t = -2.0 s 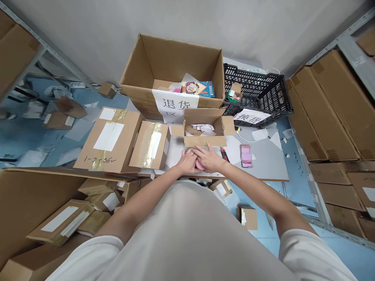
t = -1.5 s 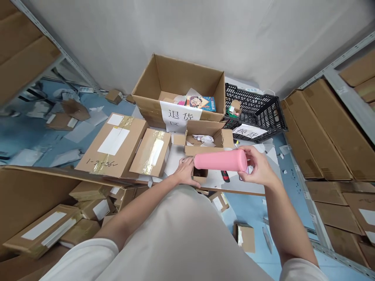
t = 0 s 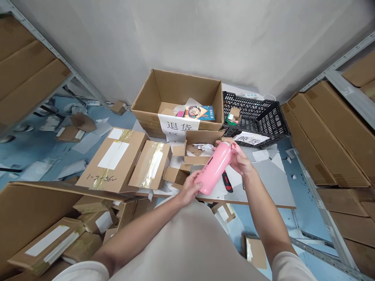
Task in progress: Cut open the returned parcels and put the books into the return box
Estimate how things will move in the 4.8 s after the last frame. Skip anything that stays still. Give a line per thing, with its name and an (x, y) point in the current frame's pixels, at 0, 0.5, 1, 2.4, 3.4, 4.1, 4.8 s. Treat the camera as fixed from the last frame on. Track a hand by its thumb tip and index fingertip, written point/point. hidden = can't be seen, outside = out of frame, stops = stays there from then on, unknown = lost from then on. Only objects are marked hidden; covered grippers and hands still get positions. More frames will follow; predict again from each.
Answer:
pink water bottle: (214, 167) (214, 163) (210, 166) (191, 173) (198, 178) (197, 177) hidden
green and white bottle carton: (180, 176) (180, 176) (180, 176) (182, 185) (193, 183) (193, 182) (196, 182)
left hand: (204, 184)/(207, 173) (207, 185)/(204, 171) (190, 171)/(202, 174) (185, 180)/(187, 181) (192, 184)/(194, 180) (193, 184)/(194, 182) (193, 185)/(194, 173)
right hand: (233, 151)/(223, 142) (227, 145)/(220, 139) (230, 149)/(223, 143) (200, 175)/(204, 169) (194, 184)/(198, 176) (195, 182)/(196, 177) (201, 188)/(199, 190)

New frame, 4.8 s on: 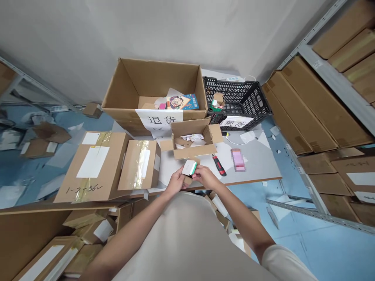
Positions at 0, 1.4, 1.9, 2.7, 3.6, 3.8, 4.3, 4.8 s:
left hand: (186, 176)/(186, 165) (184, 167)/(186, 179) (183, 166)/(186, 175) (196, 178)/(191, 163) (195, 181)/(192, 164) (192, 182)/(192, 162) (194, 183)/(189, 164) (192, 180)/(193, 166)
right hand: (195, 178)/(193, 180) (194, 177)/(194, 179) (194, 176)/(192, 179) (195, 176)/(195, 163) (201, 173)/(196, 174) (201, 177)/(197, 178) (199, 180)/(196, 181) (196, 184)/(194, 174)

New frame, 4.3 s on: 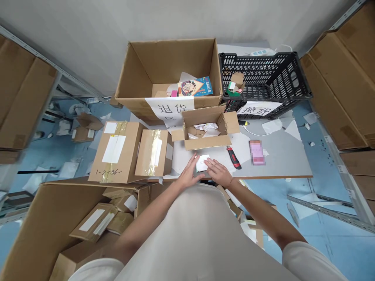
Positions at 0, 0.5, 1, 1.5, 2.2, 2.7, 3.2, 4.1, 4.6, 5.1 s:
green and white bottle carton: (202, 165) (203, 165) (209, 163) (226, 127) (245, 90) stops
small cardboard shipping box: (206, 129) (206, 129) (206, 129) (206, 129) (206, 129) (206, 129) (206, 129) (200, 151) stops
left hand: (204, 174)/(199, 155) (201, 172)/(203, 157) (188, 171)/(187, 159) (190, 167)/(189, 161) (189, 169)/(188, 164) (193, 167)/(192, 161) (190, 158)/(184, 151) (189, 164)/(179, 150) (189, 168)/(182, 154) (186, 165)/(182, 157)
right hand: (209, 172)/(206, 173) (206, 175)/(204, 165) (213, 170)/(215, 160) unknown

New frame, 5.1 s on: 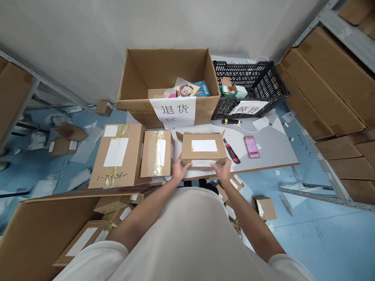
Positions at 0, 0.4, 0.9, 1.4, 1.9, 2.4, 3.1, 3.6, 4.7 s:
red and black utility knife: (231, 152) (231, 152) (231, 152) (229, 147) (204, 148) (202, 148) (211, 149) (239, 152) (237, 164)
left hand: (191, 163)/(186, 155) (189, 160)/(186, 155) (188, 155)/(182, 147) (193, 156)/(191, 154) (199, 164)/(202, 158) (199, 164)/(202, 158) (198, 164)/(201, 158) (199, 164)/(202, 158) (206, 167)/(202, 140)
right hand: (214, 162)/(222, 158) (217, 158)/(219, 157) (225, 148)/(221, 152) (228, 154)/(230, 147) (213, 152)/(201, 145) (211, 149)/(197, 147) (217, 150)/(207, 149) (251, 153)/(233, 150) (239, 165)/(238, 157)

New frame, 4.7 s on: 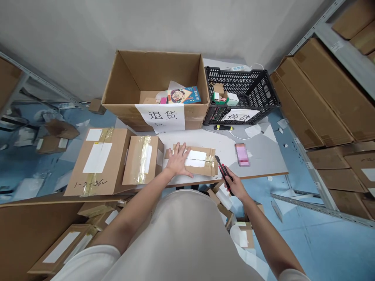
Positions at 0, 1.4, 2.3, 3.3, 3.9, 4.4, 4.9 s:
red and black utility knife: (224, 174) (209, 154) (217, 164) (223, 165) (225, 164) (221, 162) (223, 170)
left hand: (192, 176)/(190, 148) (184, 169)/(180, 158) (179, 149)/(175, 143) (197, 170)/(193, 146) stops
right hand: (225, 175)/(225, 166) (210, 156)/(208, 152) (218, 163)/(218, 162) (226, 168)/(225, 160) (227, 167)/(225, 159) (228, 167)/(223, 158) (226, 172)/(222, 163)

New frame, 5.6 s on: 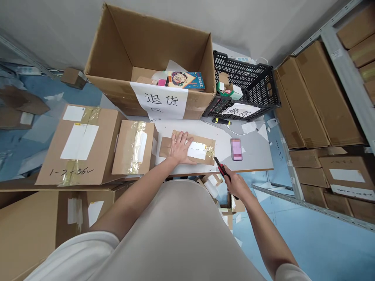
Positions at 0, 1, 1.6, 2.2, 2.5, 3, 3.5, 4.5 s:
small cardboard shipping box: (192, 149) (194, 150) (193, 148) (194, 151) (196, 151) (192, 153) (196, 151) (268, 246)
red and black utility knife: (223, 172) (220, 151) (222, 154) stops
left hand: (196, 163)/(193, 139) (189, 164)/(190, 155) (184, 161)/(189, 156) (180, 166)/(186, 146) (173, 161)/(183, 137) (172, 159)/(180, 140) (174, 160)/(180, 145) (214, 223)/(219, 199)
right hand: (227, 178)/(224, 166) (220, 161)/(221, 152) (195, 145)/(192, 137) (200, 148)/(194, 143) (183, 161)/(185, 147) (184, 167)/(182, 166) (214, 169)/(211, 162) outside

